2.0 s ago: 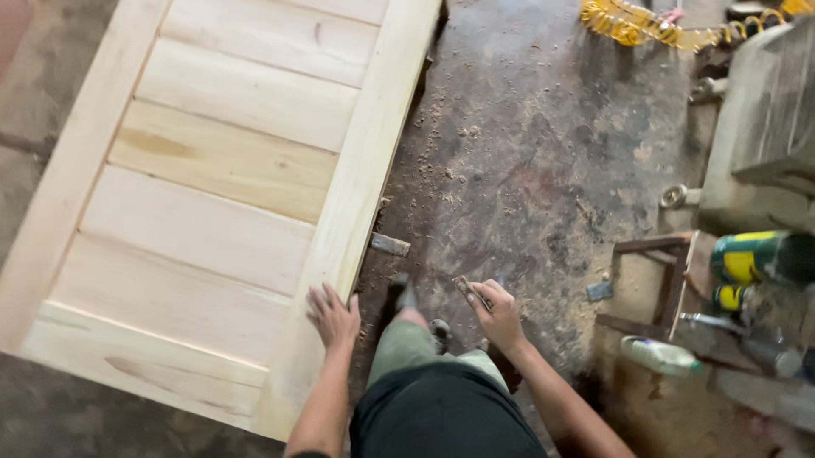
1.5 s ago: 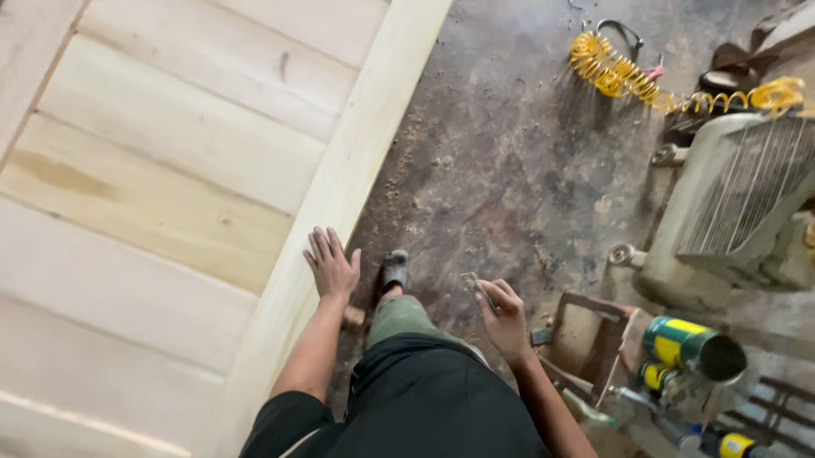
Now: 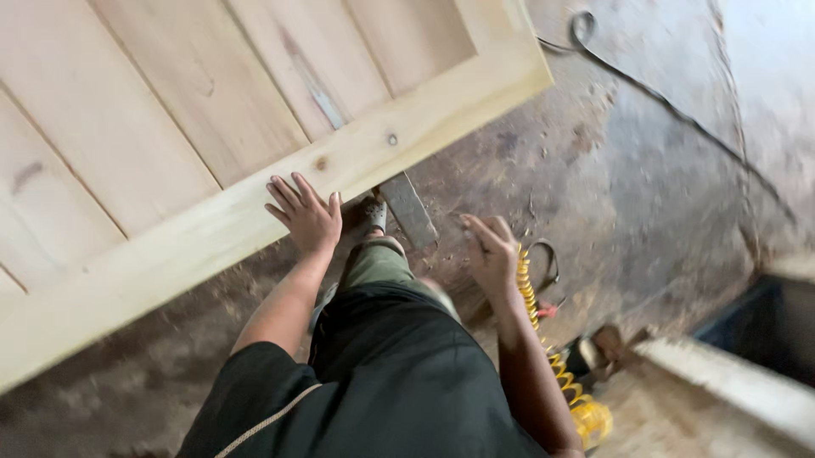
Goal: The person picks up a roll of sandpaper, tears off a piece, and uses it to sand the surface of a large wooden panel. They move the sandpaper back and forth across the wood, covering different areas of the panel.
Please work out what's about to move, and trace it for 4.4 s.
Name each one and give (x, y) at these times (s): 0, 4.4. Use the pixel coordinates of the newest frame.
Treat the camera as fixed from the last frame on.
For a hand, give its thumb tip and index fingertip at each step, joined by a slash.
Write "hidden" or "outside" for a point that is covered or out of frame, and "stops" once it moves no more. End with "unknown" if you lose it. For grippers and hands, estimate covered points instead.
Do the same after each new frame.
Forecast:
folded piece of sandpaper: (471, 230) (531, 23)
right hand: (472, 232)/(467, 214) (530, 21)/(524, 19)

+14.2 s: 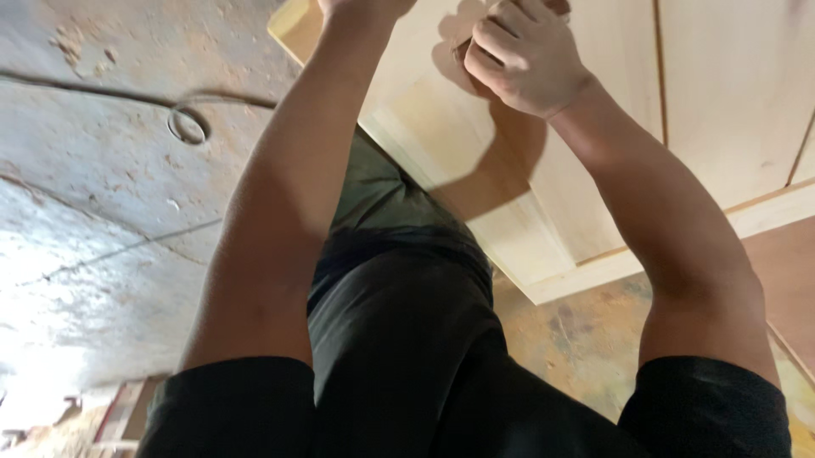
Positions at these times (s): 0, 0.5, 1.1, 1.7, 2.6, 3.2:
folded piece of sandpaper: (466, 53) (519, 23) (460, 50) (454, 155) (541, 240) (572, 257)
right hand: (490, 48)/(495, 51) (535, 28)/(532, 33) (460, 56)/(470, 54) (459, 157)/(462, 151) (536, 242)/(539, 238) (560, 271)/(556, 282)

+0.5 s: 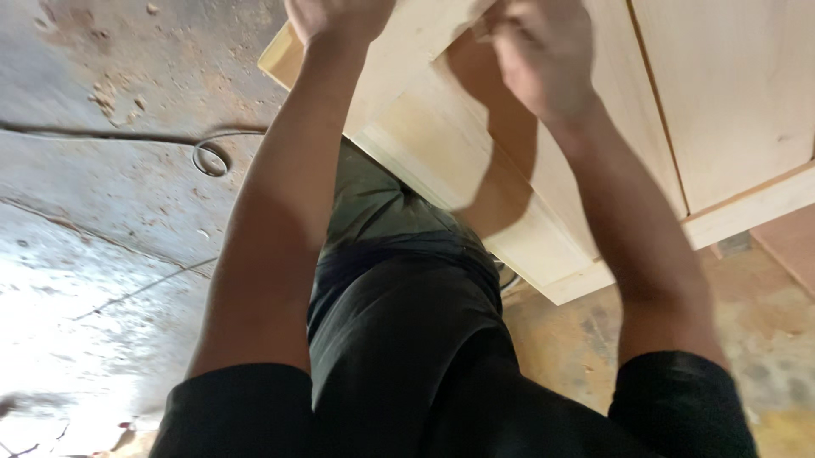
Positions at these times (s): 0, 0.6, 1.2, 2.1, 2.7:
folded piece of sandpaper: (490, 28) (442, 62) (447, 162) (550, 240) (589, 255)
right hand: (506, 31)/(504, 36) (443, 66)/(453, 64) (451, 164)/(454, 157) (546, 243)/(550, 238) (582, 271)/(579, 283)

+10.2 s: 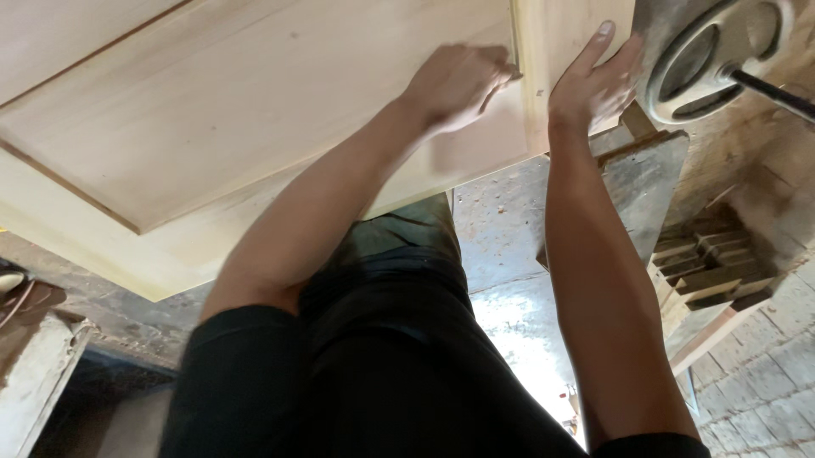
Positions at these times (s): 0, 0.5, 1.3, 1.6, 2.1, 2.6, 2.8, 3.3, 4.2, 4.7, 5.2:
folded piece of sandpaper: (506, 80) (456, 106) (501, 168) (514, 155) (528, 78) (485, 64) (539, 33) (571, 4) outside (512, 0) outside
left hand: (488, 81)/(508, 82) (450, 103)/(467, 105) (496, 148)/(483, 129) (498, 143)/(489, 144) (505, 77)/(499, 86) (448, 75)/(447, 70) (477, 88)/(478, 83) (557, 24)/(549, 27) (446, 114)/(449, 162) (444, 113)/(451, 157) (438, 111)/(449, 151)
right hand: (608, 28)/(631, 34) (609, 27)/(640, 32) outside (537, 101)/(566, 58) (541, 87)/(533, 68) (498, 63)/(495, 62) (538, 25)/(535, 27) (574, 1)/outside outside outside outside

